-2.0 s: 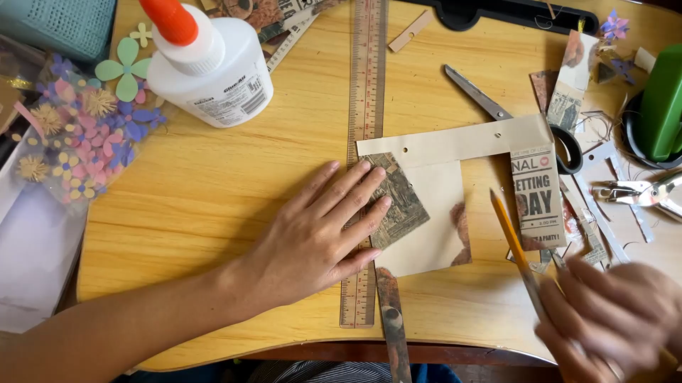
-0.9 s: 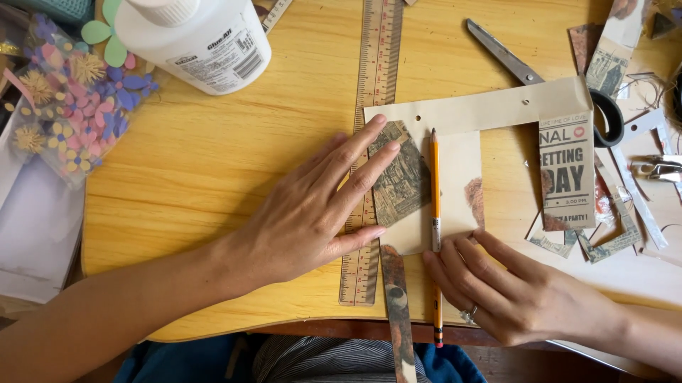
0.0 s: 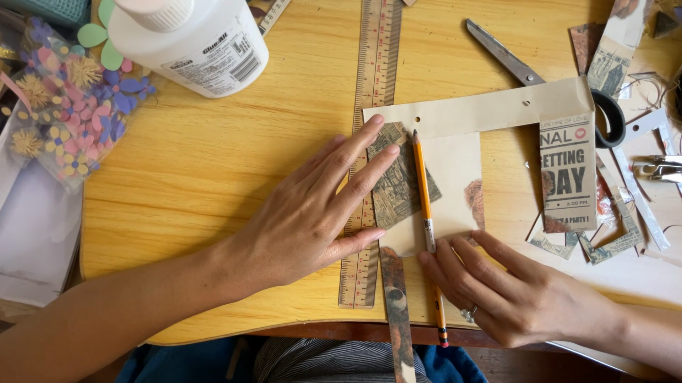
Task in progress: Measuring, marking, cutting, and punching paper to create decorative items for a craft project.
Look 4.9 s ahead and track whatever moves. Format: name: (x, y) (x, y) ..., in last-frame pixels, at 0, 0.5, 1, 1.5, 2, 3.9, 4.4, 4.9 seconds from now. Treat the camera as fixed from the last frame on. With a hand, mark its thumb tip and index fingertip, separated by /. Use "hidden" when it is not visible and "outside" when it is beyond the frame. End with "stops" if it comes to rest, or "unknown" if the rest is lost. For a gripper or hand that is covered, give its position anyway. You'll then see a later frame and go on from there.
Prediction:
yellow pencil: (430, 238) (432, 238) (438, 238) (439, 236) (507, 287) (553, 217) (557, 219) (605, 225)
clear plastic ruler: (371, 138) (371, 138) (371, 138) (371, 138) (371, 138) hidden (446, 214) (435, 196)
left hand: (388, 236)/(396, 150) (388, 234)/(395, 150) (390, 230)/(392, 170) (390, 228)/(391, 172) (393, 233)/(402, 154) unknown
right hand: (463, 291)/(426, 256) (471, 297)/(427, 258) (464, 297)/(432, 255) (471, 299)/(435, 257) (500, 318)/(511, 293) (515, 206)/(480, 181) (524, 209)/(479, 190) (617, 270)/(624, 216)

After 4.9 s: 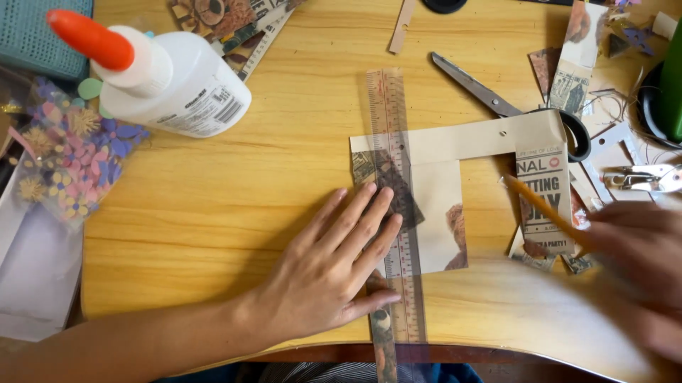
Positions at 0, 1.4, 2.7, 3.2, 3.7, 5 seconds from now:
yellow pencil: (581, 236) (476, 224) (475, 216) stops
clear plastic ruler: (399, 226) (385, 200) stops
left hand: (407, 297)/(399, 216) (404, 291)/(390, 211) (401, 290)/(407, 216) (404, 284)/(403, 206) (400, 274)/(395, 203) (400, 276)/(394, 207)
right hand: (597, 280)/(596, 227) (448, 223)/(448, 200) (448, 223)/(448, 192) stops

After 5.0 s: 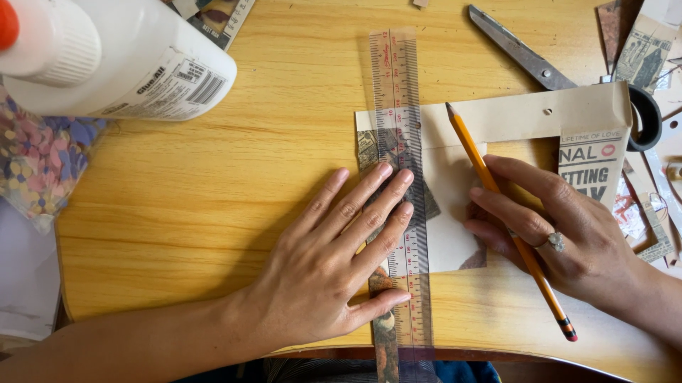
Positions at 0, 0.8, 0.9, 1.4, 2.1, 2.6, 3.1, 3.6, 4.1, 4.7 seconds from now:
yellow pencil: (509, 220) (510, 221) (526, 234) (626, 212) (533, 237) (631, 247) (641, 248) (557, 202) (541, 214) (534, 214)
right hand: (475, 222)/(480, 189) (475, 223)/(482, 193) (497, 248)/(503, 217) (643, 228)/(576, 208) (474, 241)/(484, 203) (578, 229)/(554, 208) (601, 223)/(580, 186) (486, 157)/(501, 164) (477, 169)/(496, 164) (480, 171)/(484, 160)

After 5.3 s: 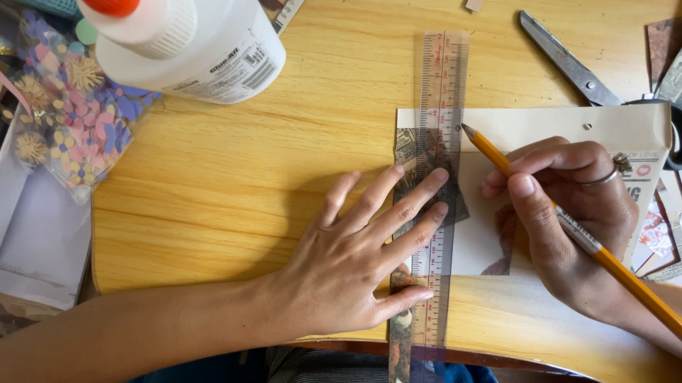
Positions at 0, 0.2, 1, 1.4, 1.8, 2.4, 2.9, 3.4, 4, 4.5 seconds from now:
yellow pencil: (575, 229) (577, 228) (594, 229) (610, 273) (599, 354) (647, 370) outside outside hidden hidden
clear plastic ruler: (435, 204) (435, 204) (434, 202) (433, 203) (432, 203) (418, 214) (398, 215) (400, 223) (482, 118) (538, 136)
cut cream paper sheet with printed patches: (473, 191) (473, 191) (473, 191) (473, 191) (473, 191) (473, 191) (473, 191) (469, 206) outside outside
left hand: (432, 295)/(441, 213) (432, 295)/(440, 213) (438, 291)/(445, 210) (440, 290)/(445, 212) (432, 293)/(446, 210) (418, 281)/(460, 204) (417, 272)/(434, 197) (418, 274)/(434, 198) (457, 267)/(460, 171) (535, 138)/(496, 83)
right hand: (522, 181)/(527, 175) (525, 181)/(530, 176) (513, 174)/(550, 201) (504, 219)/(539, 250) (493, 301)/(531, 328) (552, 322)/(517, 262) (576, 230)/(569, 209) (558, 237)/(611, 214) outside outside

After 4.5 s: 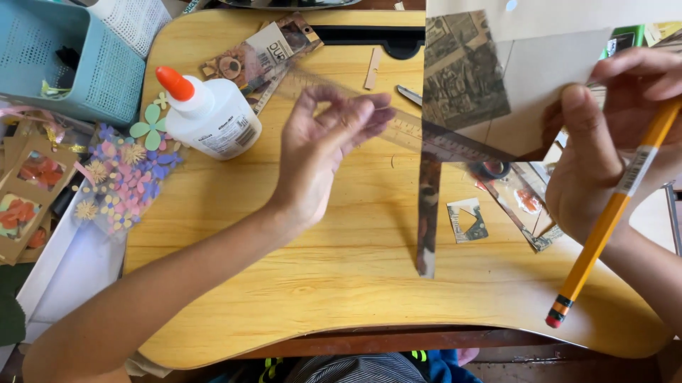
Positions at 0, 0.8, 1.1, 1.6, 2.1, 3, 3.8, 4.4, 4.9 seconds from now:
yellow pencil: (623, 197) (659, 162) (655, 172) (644, 184) (557, 227) (453, 197) stops
clear plastic ruler: (389, 128) (331, 200) (355, 198) (351, 209) stops
cut cream paper sheet with printed patches: (517, 69) (572, 48) (559, 62) (507, 98) (425, 89) (408, 70) (474, 10) (481, 41) (478, 43)
black-handled scissors: (411, 97) (411, 97) (411, 97) (411, 97) (411, 97) (466, 137) (454, 170) (453, 161) (451, 160)
left hand: (366, 118)/(348, 101) (279, 30)/(280, 35) (358, 137)/(359, 112) (416, 171)/(400, 132) (359, 138)/(363, 95) (336, 125)/(341, 80) (374, 71)/outside (398, 112)/(392, 42) (395, 110)/(389, 39)
right hand: (584, 84)/(649, 95) (623, 65)/(650, 52) (618, 72)/(670, 77) (560, 106)/(632, 109) (509, 233)/(523, 250) (488, 172)/(490, 152) (453, 236)/(418, 170) (446, 231)/(412, 177) (443, 229)/(413, 173)

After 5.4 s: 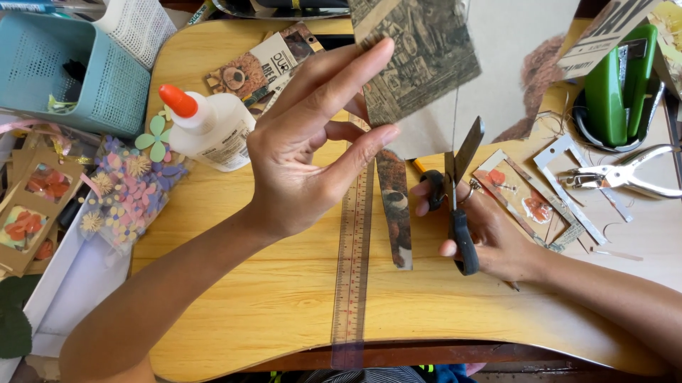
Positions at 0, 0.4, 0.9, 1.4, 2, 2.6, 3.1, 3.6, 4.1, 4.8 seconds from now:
cut cream paper sheet with printed patches: (480, 53) (483, 59) (487, 64) (489, 63) (488, 61) (485, 62) (507, 76) stops
black-handled scissors: (453, 179) (454, 175) (454, 180) (455, 177) (453, 173) (454, 168) (471, 173) (472, 173) stops
left hand: (395, 124)/(383, 56) (397, 128)/(387, 61) (399, 131)/(390, 66) (403, 132)/(393, 72) (401, 129)/(390, 70) (400, 129)/(388, 72) (417, 156)/(407, 101) (419, 155)/(416, 101) stops
right hand: (444, 245)/(416, 190) (444, 242)/(416, 191) (444, 247)/(418, 195) (442, 247)/(427, 211) (437, 239)/(427, 212) (434, 231)/(432, 213) (441, 236)/(435, 210) (439, 234)/(437, 211) (436, 229)/(436, 215) (436, 225)/(434, 211)

